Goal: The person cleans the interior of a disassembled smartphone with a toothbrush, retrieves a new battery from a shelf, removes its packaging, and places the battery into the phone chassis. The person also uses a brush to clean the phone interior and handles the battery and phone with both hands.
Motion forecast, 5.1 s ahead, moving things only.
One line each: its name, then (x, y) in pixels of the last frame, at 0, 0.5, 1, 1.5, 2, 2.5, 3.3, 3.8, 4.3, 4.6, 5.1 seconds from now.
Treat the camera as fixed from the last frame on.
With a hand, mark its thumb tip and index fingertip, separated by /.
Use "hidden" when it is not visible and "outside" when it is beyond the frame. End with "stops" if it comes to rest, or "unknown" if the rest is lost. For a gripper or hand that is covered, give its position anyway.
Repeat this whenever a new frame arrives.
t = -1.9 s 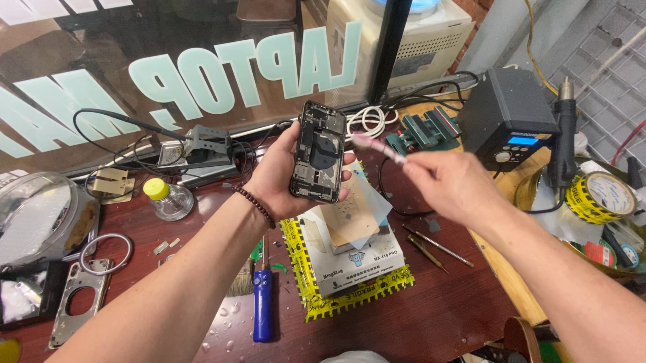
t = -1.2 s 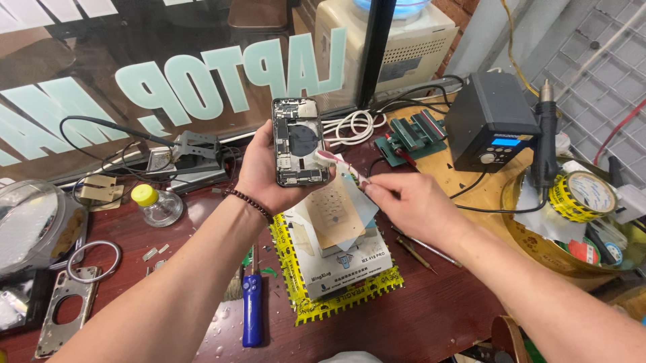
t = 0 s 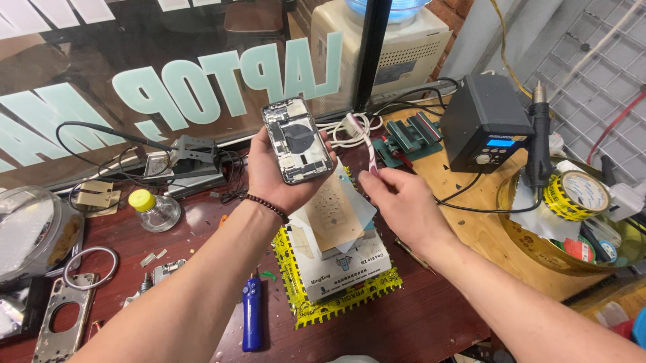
opened smartphone chassis: (297, 140) (316, 151) (324, 151) (307, 150) (303, 149) (297, 150) (310, 159) (320, 171) (328, 179) (319, 175) (326, 177)
pink and white toothbrush: (372, 164) (361, 174) (361, 173) (348, 192) (388, 180) (371, 218) (343, 198) (342, 196) (357, 167) (381, 174) (383, 176)
left hand: (273, 124)/(308, 119) (287, 130)/(326, 137) (294, 131)/(338, 142) (282, 129)/(319, 130) (279, 128)/(313, 129) (273, 129)/(309, 131) (281, 136)/(323, 144) (302, 149)/(335, 158) (310, 150)/(349, 167) (301, 149)/(340, 165) (305, 152)/(343, 167)
right hand: (361, 176)/(359, 193) (329, 192)/(341, 191) (326, 199)/(337, 203) (360, 199)/(356, 194) (391, 188)/(388, 189) (378, 228)/(369, 231) (350, 204)/(341, 191) (355, 204)/(358, 194) (363, 174)/(369, 168) (384, 180)/(392, 176) (392, 184)/(399, 180)

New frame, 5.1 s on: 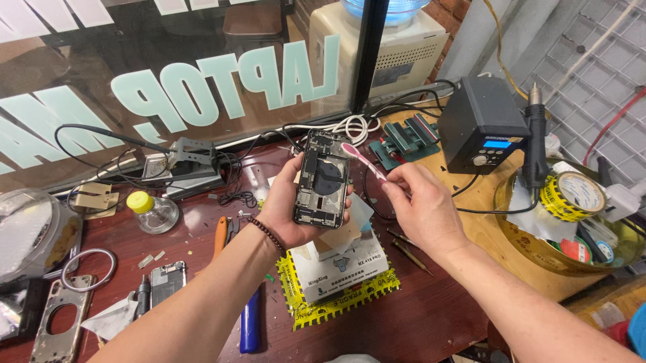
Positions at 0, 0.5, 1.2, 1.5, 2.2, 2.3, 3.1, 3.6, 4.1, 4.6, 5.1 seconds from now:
opened smartphone chassis: (324, 178) (327, 186) (309, 169) (308, 162) (301, 160) (303, 159) (298, 142) (312, 155) (317, 164) (319, 172) (324, 187)
pink and white toothbrush: (382, 177) (387, 171) (372, 212) (373, 218) (363, 224) (367, 190) (336, 216) (336, 219) (331, 217) hidden hidden
left hand: (303, 154)/(342, 169) (309, 158)/(346, 174) (292, 140)/(324, 157) (294, 133)/(326, 149) (286, 136)/(319, 144) (284, 136)/(314, 144) (258, 124)/(312, 131) (286, 130)/(329, 141) (292, 137)/(337, 157) (288, 140)/(343, 168) (299, 152)/(347, 177)
right hand: (390, 186)/(397, 182) (388, 179)/(397, 177) (376, 219)/(380, 218) (385, 223)/(387, 223) (374, 227)/(373, 228) (373, 196)/(375, 197) (347, 227)/(348, 228) (350, 226)/(356, 228) (347, 216)/(348, 210) (357, 183)/(363, 180) (372, 151)/(378, 146)

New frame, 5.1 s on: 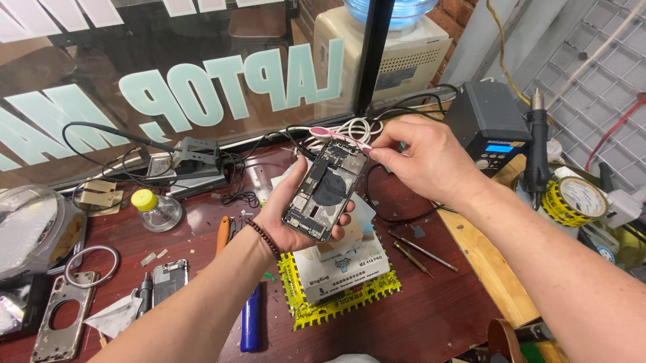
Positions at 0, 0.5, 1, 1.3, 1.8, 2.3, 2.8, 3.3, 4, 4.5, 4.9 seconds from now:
opened smartphone chassis: (326, 189) (327, 195) (327, 199) (306, 184) (330, 169) (302, 177) (312, 190) (314, 188) (314, 188) hidden hidden
pink and white toothbrush: (363, 147) (376, 135) (407, 156) (411, 243) (409, 271) (409, 271) (409, 271) (409, 271) (409, 271) (409, 271) hidden
left hand: (301, 154)/(349, 179) (303, 158)/(349, 183) (310, 164)/(347, 187) (292, 155)/(326, 176) (342, 174)/(312, 154) (292, 169)/(319, 172) (249, 200)/(258, 205) (383, 143)/(387, 168) outside unknown
right hand: (374, 154)/(380, 149) (384, 144)/(391, 138) (409, 164)/(409, 166) (406, 244)/(408, 245) (397, 205)/(402, 206) (304, 209)/(318, 171) (315, 222)/(329, 175) (428, 140)/(390, 153) outside unknown

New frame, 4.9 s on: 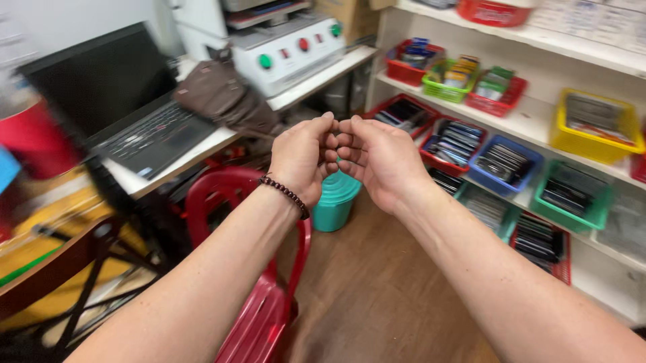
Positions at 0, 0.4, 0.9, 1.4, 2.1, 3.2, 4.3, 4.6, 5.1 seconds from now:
stack of clear plastic cases: (436, 3) (436, 3) (436, 3) (436, 3) (428, 8) (429, 6) (425, 14) (418, 9) (484, 36)
left hand: (327, 115)/(332, 127) (418, 100)/(422, 109) (428, 51)/(435, 60) (414, 20)/(420, 30) outside outside (408, 5)/(414, 17) (400, 6)/(402, 14) (455, 37)/(462, 40)
right hand: (356, 118)/(342, 126) (443, 105)/(430, 109) (444, 55)/(435, 60) (438, 11)/(425, 23) (434, 3)/(418, 20) (442, 21)/(437, 36) outside/(422, 12) outside/(417, 7) (516, 24)/(492, 31)

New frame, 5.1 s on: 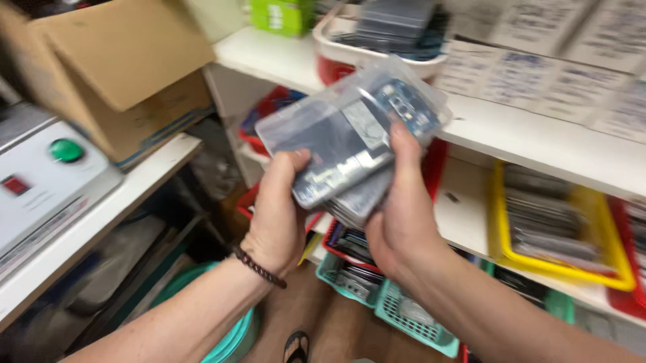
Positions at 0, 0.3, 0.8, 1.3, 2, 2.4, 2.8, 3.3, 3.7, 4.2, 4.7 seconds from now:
stack of clear plastic cases: (353, 141) (533, 137) (528, 109) (563, 117) hidden hidden hidden hidden hidden hidden hidden
green and white battery box: hidden hidden hidden hidden (303, 42) (303, 42) (303, 42) (303, 42) (303, 42) (306, 32) (304, 29)
left hand: (300, 149)/(320, 143) (464, 120)/(483, 125) (495, 58)/(504, 92) (500, 81)/(480, 100) (298, 66)/(310, 72) (297, 75)/(293, 66) (300, 78)/(294, 69) (304, 73)/(311, 66) (306, 43)/(315, 38) (317, 27)/(322, 35) (322, 17)/(327, 16)
right hand: (403, 129)/(372, 117) (611, 139)/(547, 120) (603, 89)/(519, 100) (607, 151)/(556, 164) (322, 61)/(309, 74) (323, 67)/(322, 62) (321, 70)/(320, 67) (323, 64)/(324, 60) (335, 15)/(327, 15) outside/(333, 7) outside/(326, 0)

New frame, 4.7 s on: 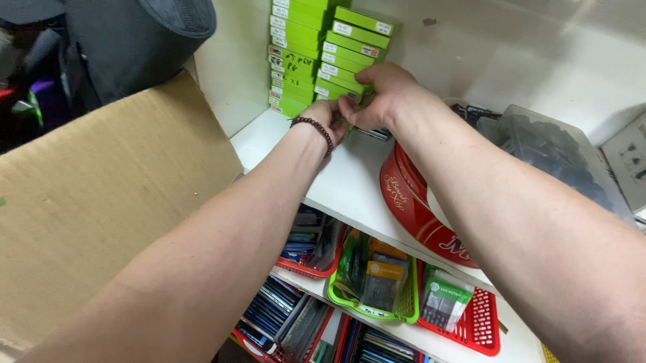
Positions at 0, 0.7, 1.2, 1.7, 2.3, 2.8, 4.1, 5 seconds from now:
green and white battery box: (336, 110) (307, 149) (285, 168) (288, 216) (282, 251) (296, 268) outside hidden
left hand: (347, 89)/(352, 89) (294, 163)/(300, 165) (280, 170)/(268, 169) (289, 217)/(244, 200) (285, 257)/(237, 245) (268, 278)/(251, 253) unknown
right hand: (359, 73)/(354, 73) (355, 78)/(348, 77) (291, 150)/(281, 145) (279, 180)/(272, 181) (269, 197)/(263, 201) (285, 208)/(272, 187) unknown

